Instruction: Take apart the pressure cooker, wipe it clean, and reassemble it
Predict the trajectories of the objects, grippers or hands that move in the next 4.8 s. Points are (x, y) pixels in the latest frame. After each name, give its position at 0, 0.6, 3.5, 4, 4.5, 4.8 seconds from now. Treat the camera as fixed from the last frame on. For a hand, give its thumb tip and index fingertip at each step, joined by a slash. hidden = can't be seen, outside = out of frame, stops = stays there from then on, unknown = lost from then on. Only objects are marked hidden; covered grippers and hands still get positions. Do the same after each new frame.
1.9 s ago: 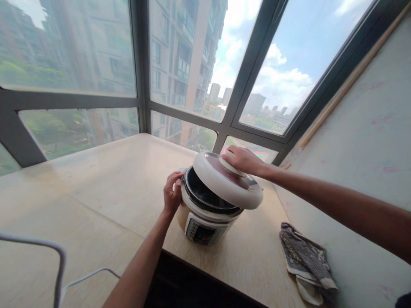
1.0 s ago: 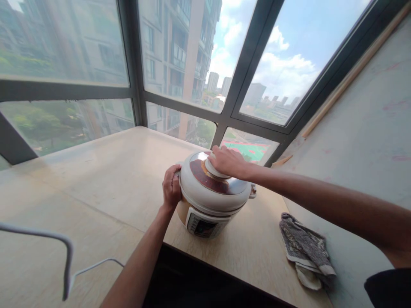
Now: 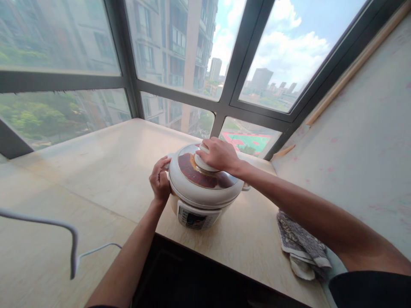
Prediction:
gold and white pressure cooker body: (199, 200) (199, 200) (239, 218) (289, 231) (295, 229) (290, 228)
white and maroon pressure cooker lid: (205, 173) (206, 172) (244, 185) (302, 199) (306, 199) (305, 201)
right hand: (198, 151)/(204, 150) (199, 154)/(200, 150) (289, 199)/(282, 208) (343, 217)/(329, 218) (346, 212)/(330, 207) (349, 250)/(347, 246)

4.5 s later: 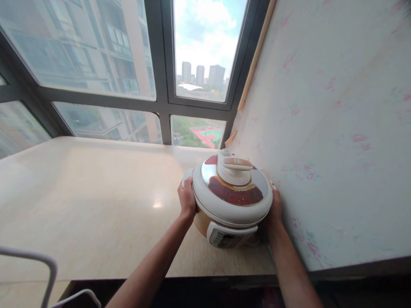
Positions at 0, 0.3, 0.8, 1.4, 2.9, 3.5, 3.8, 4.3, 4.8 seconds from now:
left hand: (190, 177)/(192, 185) (186, 182)/(196, 186) (150, 216)/(158, 218) (161, 198)/(163, 190) (160, 198)/(164, 196) (153, 203)/(159, 198) (152, 209)/(156, 210) (152, 209)/(157, 207) (151, 209)/(157, 206)
right hand: (265, 183)/(256, 182) (273, 215)/(272, 212) (165, 226)/(166, 231) (158, 200)/(157, 198) (159, 201)/(156, 202) (148, 217)/(152, 202) (151, 217)/(150, 208) (155, 211)/(153, 208) (158, 212)/(162, 210)

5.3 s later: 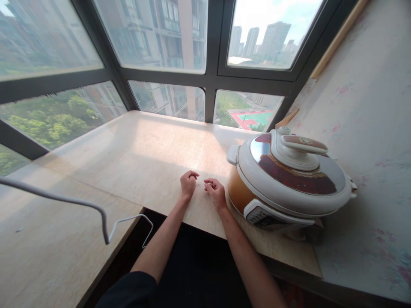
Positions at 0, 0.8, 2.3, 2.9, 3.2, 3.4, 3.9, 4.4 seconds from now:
gold and white pressure cooker body: (278, 193) (278, 193) (278, 193) (278, 193) (278, 193) (278, 193) (274, 194) (270, 197)
left hand: (193, 178)/(198, 177) (193, 179)/(198, 177) (194, 181)/(199, 179) (194, 182)/(199, 179) (196, 184)/(201, 182) (219, 176)/(220, 168) (233, 156)/(240, 160) (233, 154)/(240, 163)
right hand: (205, 183)/(204, 182) (204, 193)/(204, 195) (205, 224)/(204, 225) (242, 239)/(242, 240) (295, 240)/(287, 238) (348, 220)/(340, 206) (352, 184)/(348, 176) (347, 182)/(340, 175)

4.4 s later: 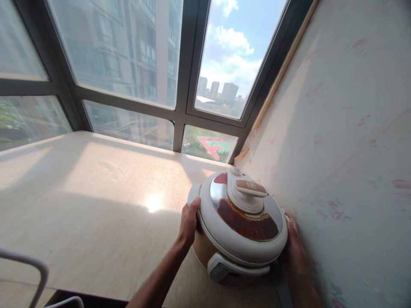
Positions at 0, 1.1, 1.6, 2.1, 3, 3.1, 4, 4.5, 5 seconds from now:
gold and white pressure cooker body: (235, 244) (60, 246) (37, 216) (39, 212) stops
white and maroon pressure cooker lid: (244, 210) (63, 194) (26, 175) (23, 171) stops
left hand: (198, 196)/(206, 204) outside/(0, 210) outside unknown
right hand: (289, 219)/(283, 210) (134, 195)/(163, 181) (89, 177)/(128, 163) (128, 218)/(136, 210) (192, 217)/(190, 218) (192, 217)/(190, 218) (191, 221)/(189, 222) stops

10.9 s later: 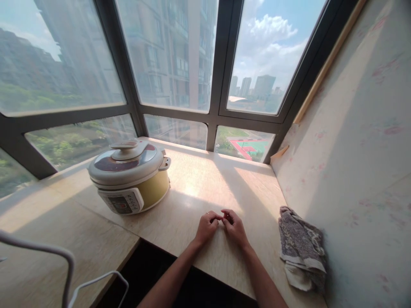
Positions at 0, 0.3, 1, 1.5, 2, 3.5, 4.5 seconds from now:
right hand: (224, 218)/(221, 212) (223, 217)/(221, 212) (223, 215)/(220, 211) (223, 217)/(220, 213) (222, 218)/(221, 212) (221, 220)/(221, 216) (171, 159)/(171, 167)

